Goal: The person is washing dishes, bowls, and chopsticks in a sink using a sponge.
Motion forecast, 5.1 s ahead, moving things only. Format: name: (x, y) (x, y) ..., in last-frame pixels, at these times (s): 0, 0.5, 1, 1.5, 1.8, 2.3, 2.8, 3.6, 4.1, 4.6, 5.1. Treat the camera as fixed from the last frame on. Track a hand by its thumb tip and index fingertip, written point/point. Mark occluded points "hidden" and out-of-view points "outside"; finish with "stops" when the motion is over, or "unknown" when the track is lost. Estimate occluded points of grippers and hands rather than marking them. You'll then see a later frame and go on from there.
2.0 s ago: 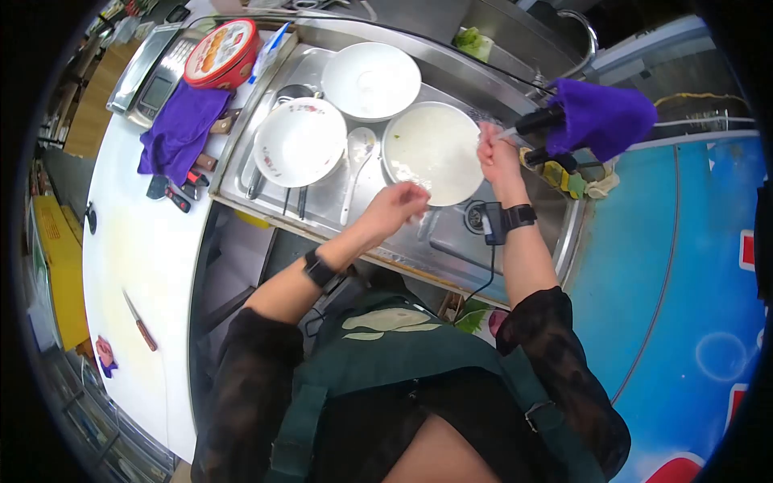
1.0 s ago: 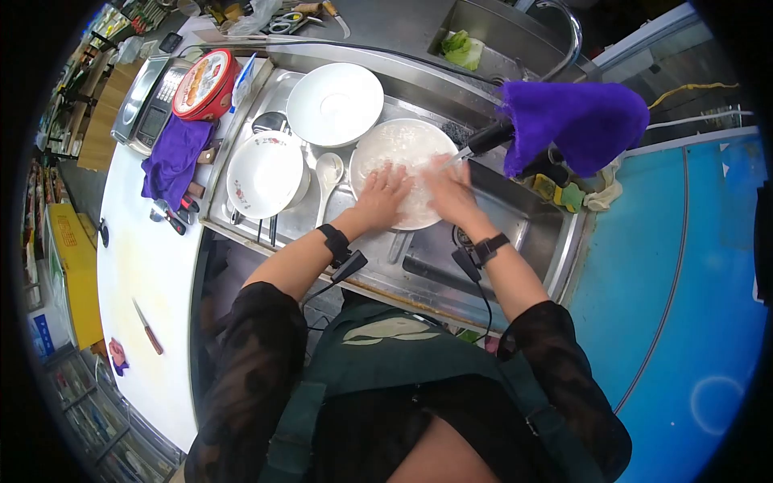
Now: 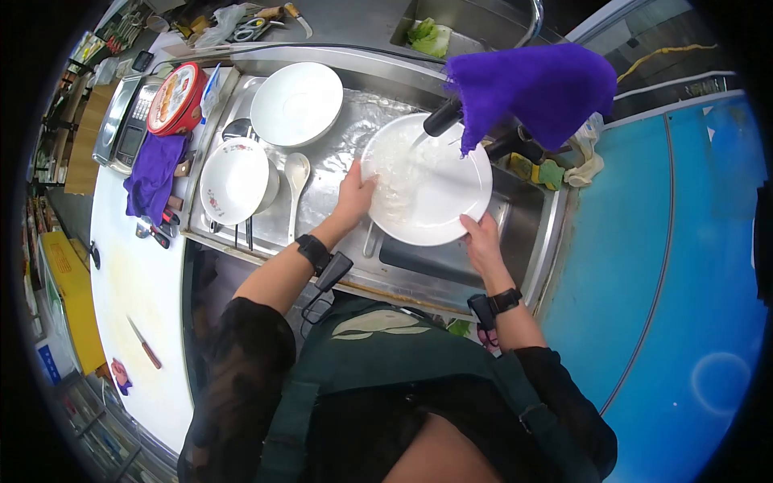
large white plate: (426, 179) (374, 183) (455, 207) (417, 174) (402, 154) (388, 181) (401, 183) (377, 263) (168, 258) (157, 293) (152, 287)
large plain white bowl: (296, 105) (296, 105) (296, 105) (296, 105) (296, 105) (296, 105) (296, 105) (296, 105) (296, 105) (311, 107) (376, 146)
left hand: (376, 182)/(370, 162) (342, 223)/(341, 194) (373, 185)/(382, 211) (371, 186)/(371, 164) (353, 183)/(358, 157) (343, 194)/(344, 183) (334, 211)/(330, 195) (329, 248)/(348, 253) (175, 315)/(165, 290) (176, 311)/(173, 305) (165, 300)/(172, 290)
right hand: (464, 216)/(462, 203) (417, 187)/(414, 181) (507, 204)/(504, 190) (463, 214)/(479, 179) (465, 164)/(456, 153) (451, 183)/(438, 176) (462, 185)/(451, 173) (419, 288)/(421, 279) (333, 138)/(339, 139) (329, 136)/(326, 136) (389, 185)/(382, 185)

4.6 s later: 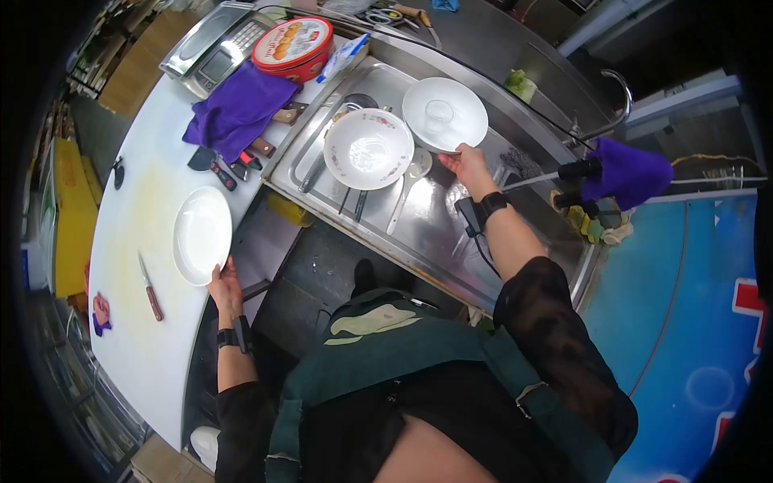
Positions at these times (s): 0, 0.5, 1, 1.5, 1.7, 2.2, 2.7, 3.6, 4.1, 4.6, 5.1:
large plain white bowl: (444, 115) (491, 169) stops
small clear glass: (438, 116) (438, 116) (438, 116) (521, 177) (533, 183) (531, 185) (527, 184) (529, 188) (524, 185) outside outside
left hand: (218, 263)/(213, 256) (202, 248)/(212, 239) (296, 221)/(294, 220) (509, 208)/(510, 186) (542, 197)/(547, 164) (545, 172)/(542, 187) (539, 169)/(538, 186) (535, 184)/(529, 197) (358, 255)/(379, 230) (156, 269)/(179, 240) (126, 246)/(146, 226)
right hand: (456, 146)/(449, 145) (497, 204)/(487, 202) (484, 178)/(498, 157) (531, 178)/(540, 173) (547, 179)/(540, 180) (547, 180)/(543, 183) (543, 178)/(536, 173) (515, 204)/(545, 175) (517, 194)/(540, 176) unknown

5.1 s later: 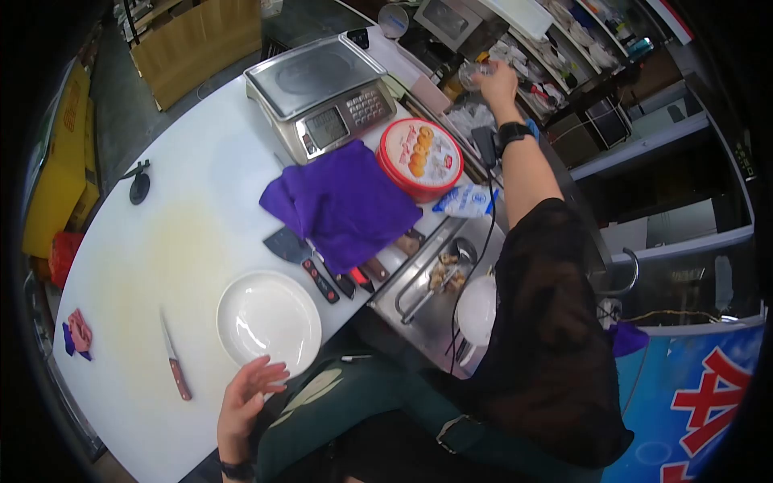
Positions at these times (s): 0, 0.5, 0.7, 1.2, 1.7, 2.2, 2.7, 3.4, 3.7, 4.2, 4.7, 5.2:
small clear glass: (473, 75) (454, 88) (448, 89) hidden hidden hidden hidden hidden hidden hidden hidden hidden
white bowl with floral pattern: (479, 310) (479, 310) (479, 310) (479, 310) (479, 310) (494, 325) (555, 328) (536, 322) stops
bunch of black chopsticks: (468, 352) (468, 352) (468, 352) (468, 352) (468, 352) (474, 363) (491, 326) (568, 338) (568, 333) (572, 338) (559, 346) (553, 346)
right hand: (473, 76)/(493, 64) (451, 90)/(465, 81) (445, 93)/(457, 83) (485, 123)/(490, 114) (538, 327)/(550, 321) (508, 347)/(507, 336) (567, 340)/(568, 332) (566, 340)/(563, 334) (562, 334)/(563, 328) (579, 331)/(581, 325) (571, 325)/(568, 326) (564, 326)/(562, 332)

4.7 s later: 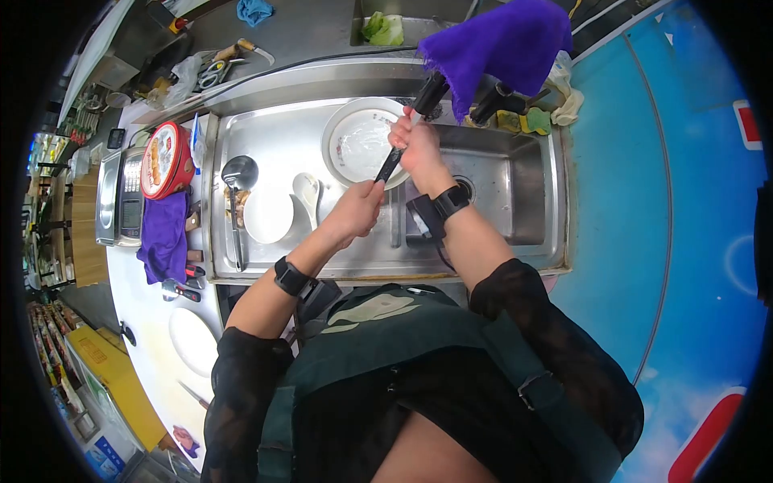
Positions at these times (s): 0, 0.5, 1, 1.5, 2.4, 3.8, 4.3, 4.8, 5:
bunch of black chopsticks: (396, 155) (386, 164) (428, 136) (427, 172) (424, 179) (425, 157) (452, 181) (484, 198) (484, 198)
small white bowl: (268, 214) (268, 214) (268, 214) (268, 214) (268, 214) (268, 214) (274, 204) (360, 136) (361, 136)
left hand: (384, 183)/(380, 203) (367, 200)/(362, 220) (401, 143)/(398, 166) (416, 117)/(425, 121) (405, 102)/(410, 116) (320, 203)/(328, 202) (283, 226)/(263, 209) (359, 152)/(333, 125) (361, 156)/(343, 122)
right hand: (413, 106)/(406, 112) (390, 120)/(391, 131) (439, 114)/(433, 121) (434, 177)/(429, 157) (435, 183)/(437, 212) (443, 185)/(456, 202) (447, 198)/(463, 224) (471, 222)/(484, 246) unknown

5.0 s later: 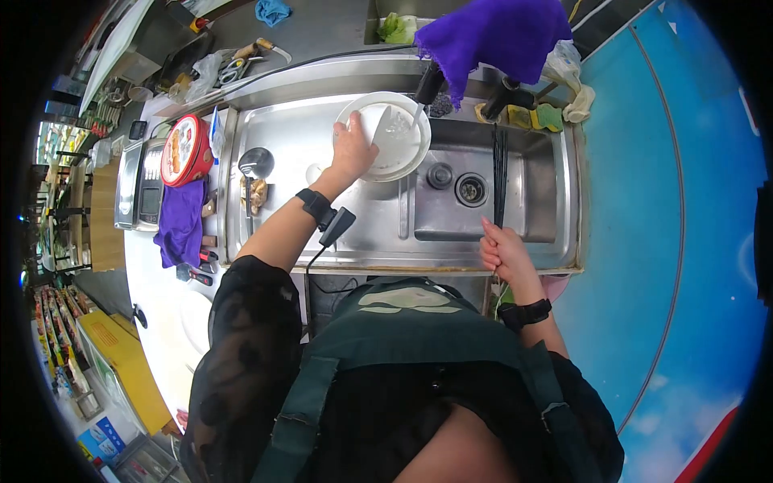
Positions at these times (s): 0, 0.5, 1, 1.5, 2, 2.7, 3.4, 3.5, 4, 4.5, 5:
small white bowl: (371, 128) (381, 124) (372, 128) (388, 146) (387, 140) (384, 134) (396, 138) (403, 139) (418, 111) (403, 131) (414, 114)
left hand: (370, 147)/(353, 114) (376, 140)/(367, 125) (352, 135)/(353, 108) (364, 143)/(367, 149) (420, 147)/(409, 133) (381, 168)/(391, 145) (395, 154)/(398, 144) (401, 146)/(403, 139) (402, 102)/(404, 97) (372, 129)/(384, 126) (384, 114)/(395, 110)

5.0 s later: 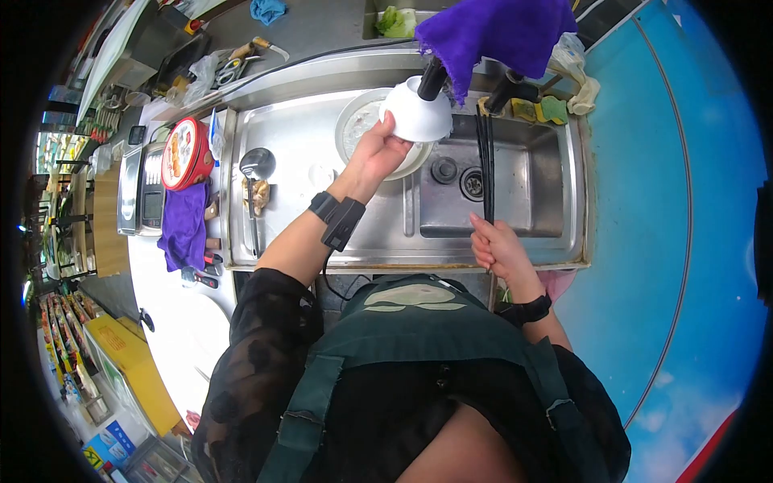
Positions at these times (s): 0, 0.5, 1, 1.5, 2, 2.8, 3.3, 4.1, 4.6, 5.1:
bunch of black chopsticks: (487, 181) (490, 160) (396, 211) (459, 193) (451, 141) (452, 160) (483, 145) (464, 174) (432, 173) (409, 155)
small white bowl: (417, 110) (429, 154) (426, 151) (417, 110) (413, 116) (406, 115) (442, 136) (386, 126) (274, 168) (204, 325)
left hand: (385, 111)/(397, 106) (390, 160)/(409, 145) (405, 150)/(417, 150) (402, 128)/(402, 104) (403, 140)/(394, 96) (393, 136)/(385, 96) (419, 160)/(435, 133) (374, 165)/(389, 120) (270, 198)/(275, 169) (216, 333)/(217, 322)
right hand: (476, 212)/(491, 241) (468, 169)/(454, 179) (441, 192)/(433, 185) (478, 207)/(476, 196) (473, 176)/(485, 168) (469, 178)/(467, 166) (507, 170)/(512, 160) (485, 198)/(487, 183) (453, 197)/(457, 179) (429, 174)/(434, 155)

